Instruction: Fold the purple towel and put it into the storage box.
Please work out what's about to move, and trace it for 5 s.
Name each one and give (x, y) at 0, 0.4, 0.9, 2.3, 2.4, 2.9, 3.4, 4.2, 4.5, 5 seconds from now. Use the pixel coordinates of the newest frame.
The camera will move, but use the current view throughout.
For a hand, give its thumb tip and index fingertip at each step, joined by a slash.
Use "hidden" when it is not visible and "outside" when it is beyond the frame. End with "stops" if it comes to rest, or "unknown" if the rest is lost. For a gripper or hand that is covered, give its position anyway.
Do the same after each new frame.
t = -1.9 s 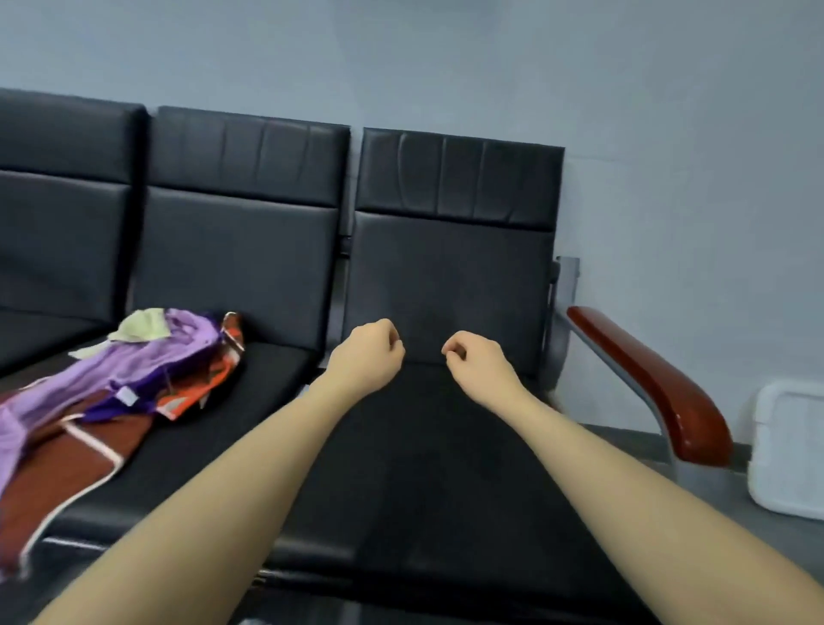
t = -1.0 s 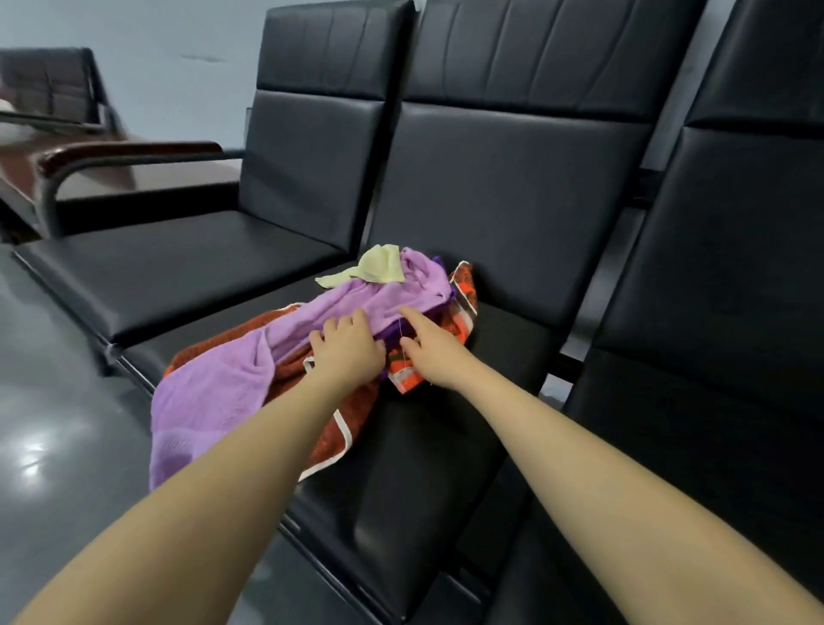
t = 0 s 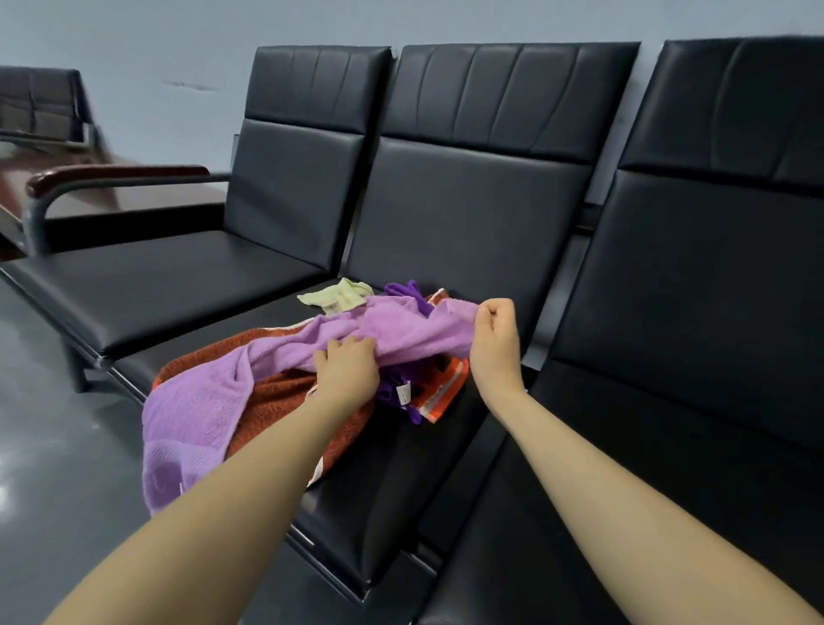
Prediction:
light purple towel: (303, 350) (263, 432) hidden hidden hidden hidden hidden outside hidden hidden
left hand: (365, 355)/(371, 339) (428, 333)/(438, 332) (382, 372)/(379, 342) outside/(820, 379) outside (734, 400)/(746, 373) (684, 480)/(686, 447) (691, 544)/(666, 525) (668, 499)/(670, 476) (714, 344)/(712, 324)
right hand: (485, 308)/(476, 317) (453, 363)/(447, 353) (600, 359)/(582, 366) outside outside outside (760, 596)/(781, 615) outside outside outside

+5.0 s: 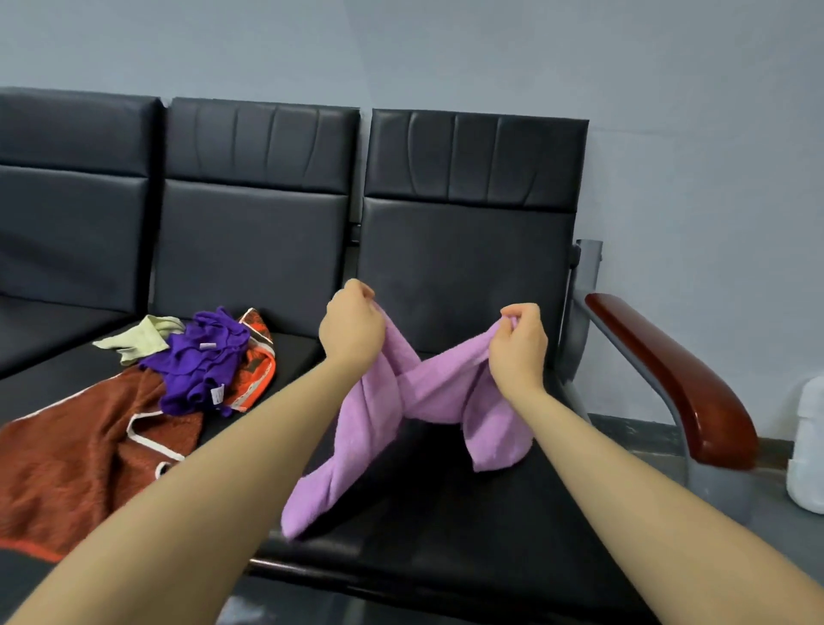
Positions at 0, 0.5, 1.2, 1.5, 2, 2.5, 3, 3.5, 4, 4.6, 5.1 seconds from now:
light purple towel: (418, 389) (458, 329) (457, 411) (453, 415) (442, 413) (454, 403) (475, 347) (491, 344) (481, 373) (487, 341) (479, 351)
left hand: (360, 300)/(367, 290) (372, 236)/(401, 208) (415, 296)/(453, 279) (419, 300)/(451, 297) (459, 293)/(439, 290) (423, 251)/(418, 277) (385, 203)/(390, 183) (387, 184)/(388, 171) (369, 238)/(374, 228) (359, 191)/(366, 175) (355, 203)/(362, 188)
right hand: (510, 319)/(501, 312) (587, 235)/(581, 179) (482, 302)/(469, 283) (442, 320)/(450, 321) (463, 311)/(463, 319) (525, 284)/(506, 268) (634, 227)/(621, 185) (673, 205)/(663, 159) (624, 249)/(623, 244) (676, 204)/(654, 208) (679, 227)/(657, 222)

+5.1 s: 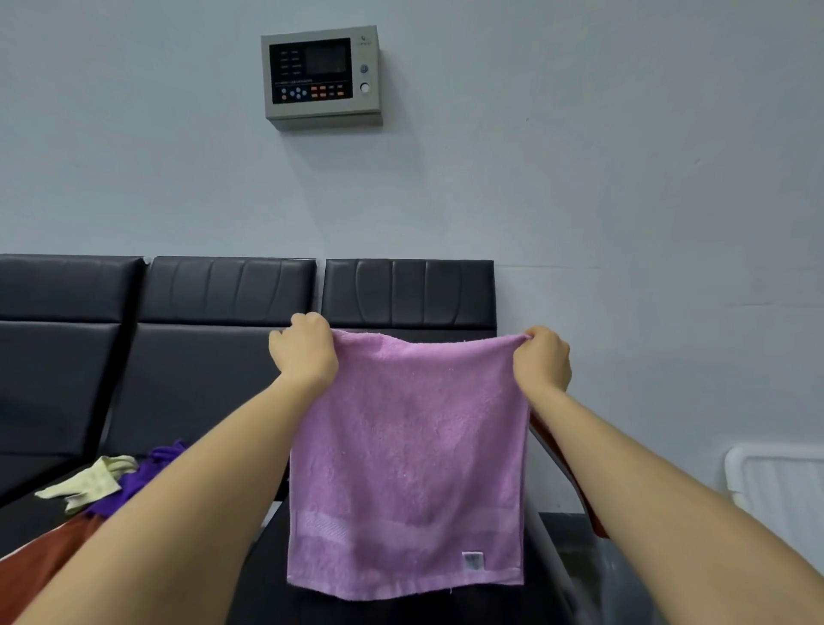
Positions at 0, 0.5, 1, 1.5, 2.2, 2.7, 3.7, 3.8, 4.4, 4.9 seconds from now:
light purple towel: (409, 457) (411, 464) (406, 473) (401, 411) (407, 504) (399, 549) (391, 552) (392, 552) (374, 559) (418, 559)
left hand: (306, 349)/(311, 336) (309, 369)/(315, 362) (320, 382)/(330, 377) (320, 357)/(324, 335) (306, 441)/(317, 463) (309, 499)/(304, 517) (307, 544)/(289, 538) (308, 539)/(293, 530) (338, 484)/(336, 496) (396, 506)/(397, 516)
right hand: (538, 348)/(526, 345) (534, 361)/(528, 358) (515, 380)/(498, 385) (493, 352)/(481, 337) (502, 430)/(490, 445) (471, 483)/(467, 496) (393, 540)/(397, 517) (392, 540)/(396, 517) (386, 519)/(383, 515) (438, 524)/(456, 545)

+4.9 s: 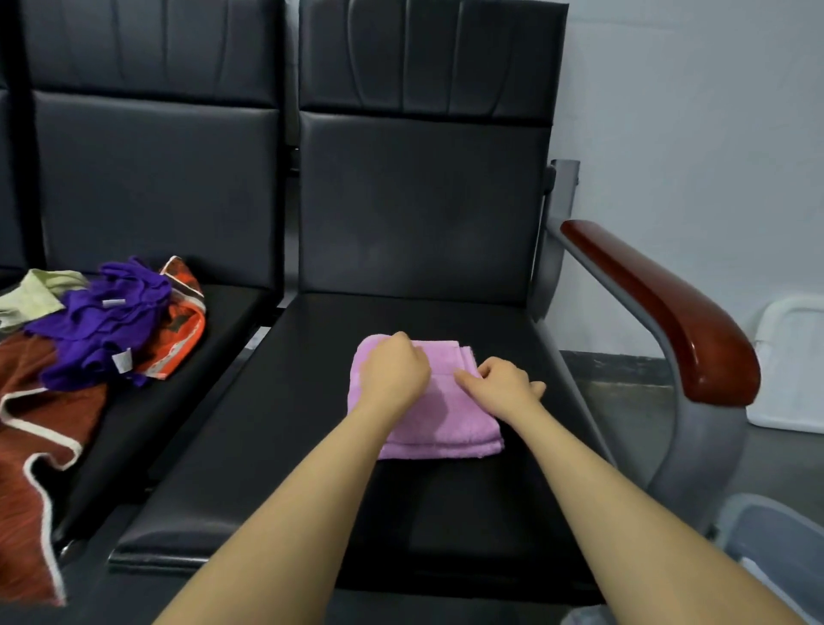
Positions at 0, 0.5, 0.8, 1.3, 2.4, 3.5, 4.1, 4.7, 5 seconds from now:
light purple towel: (431, 402) (422, 400) (416, 388) (496, 321) outside outside outside outside hidden
left hand: (407, 345)/(407, 356) (391, 375)/(377, 353) (375, 359)/(372, 340) (457, 300)/(452, 276) outside outside/(780, 607) outside (543, 253)/(542, 255) (273, 262)/(278, 267)
right hand: (457, 366)/(477, 388) (439, 369)/(482, 378) (440, 350)/(462, 343) (536, 276)/(564, 265) outside outside outside (628, 279)/(602, 283) (342, 268)/(329, 276)

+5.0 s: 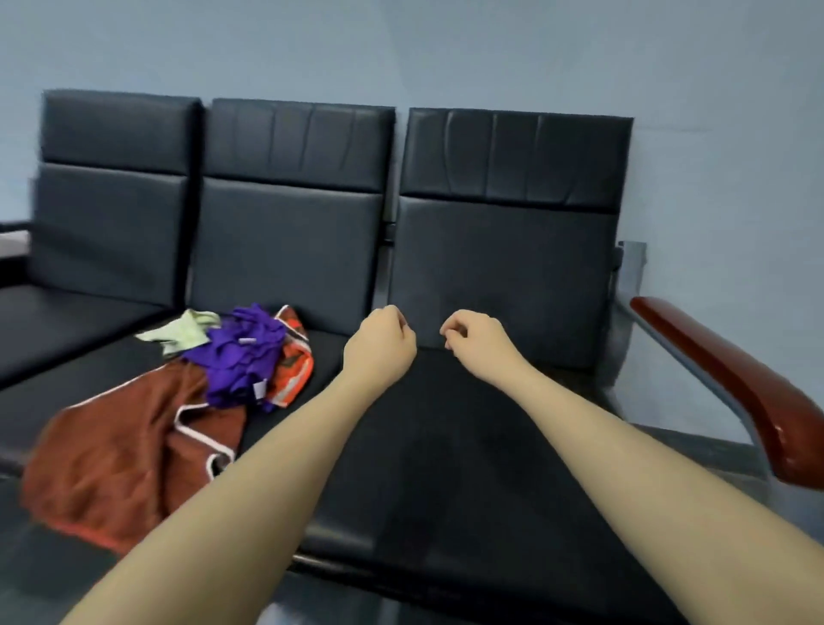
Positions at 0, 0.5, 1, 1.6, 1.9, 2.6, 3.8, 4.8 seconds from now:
dark purple towel: (241, 357) (234, 340) (239, 334) (258, 305) (313, 326) (494, 382) (552, 352) (535, 367)
left hand: (402, 322)/(402, 326) (238, 375)/(233, 367) (216, 346)/(212, 350) (224, 272)/(232, 270) (284, 229)/(278, 238) (429, 268)/(421, 261) (422, 242)/(435, 232) (394, 297)/(396, 295)
right hand: (452, 330)/(439, 335) (276, 368)/(265, 359) (278, 334)/(264, 334) (324, 259)/(306, 262) (390, 232)/(377, 236) (597, 293)/(592, 285) (670, 254)/(659, 259) (653, 315)/(637, 316)

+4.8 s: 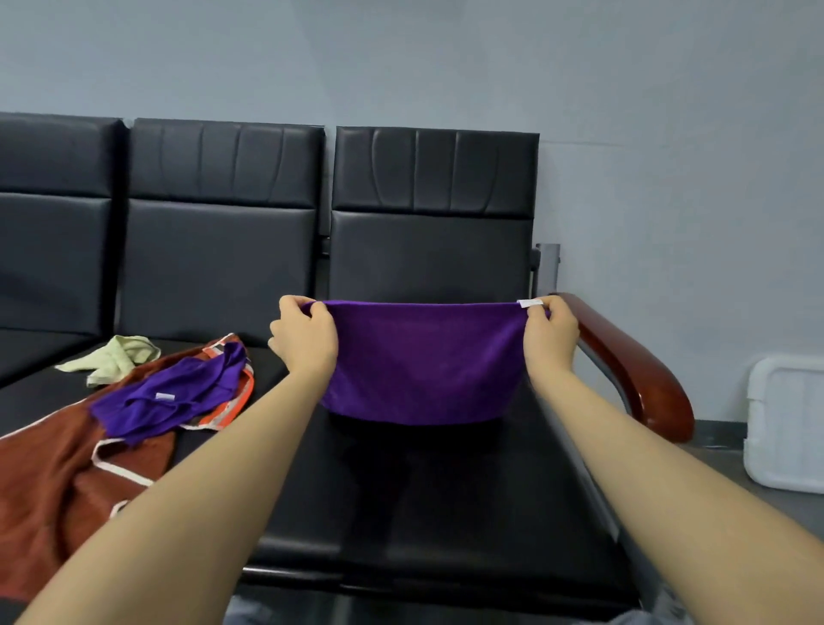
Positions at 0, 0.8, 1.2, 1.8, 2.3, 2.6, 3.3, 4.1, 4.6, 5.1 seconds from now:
dark purple towel: (425, 361) (409, 459) (407, 455) (411, 455) (400, 453) (395, 454) (439, 455) (427, 439) (490, 387) (801, 463)
left hand: (308, 309)/(311, 307) (324, 421)/(319, 421) (330, 386)/(324, 396) (334, 433)/(307, 425) (332, 408)/(326, 402) (358, 387)/(349, 390) (434, 404)/(424, 408) (389, 417)/(376, 413) (462, 361)/(440, 357) (759, 399)/(719, 379)
right hand: (537, 308)/(525, 310) (485, 409)/(488, 410) (488, 391)/(493, 391) (426, 428)/(422, 413) (403, 441)/(409, 417) (381, 440)/(390, 417) (464, 421)/(472, 436) (450, 412)/(460, 410) (517, 359)/(529, 352) outside

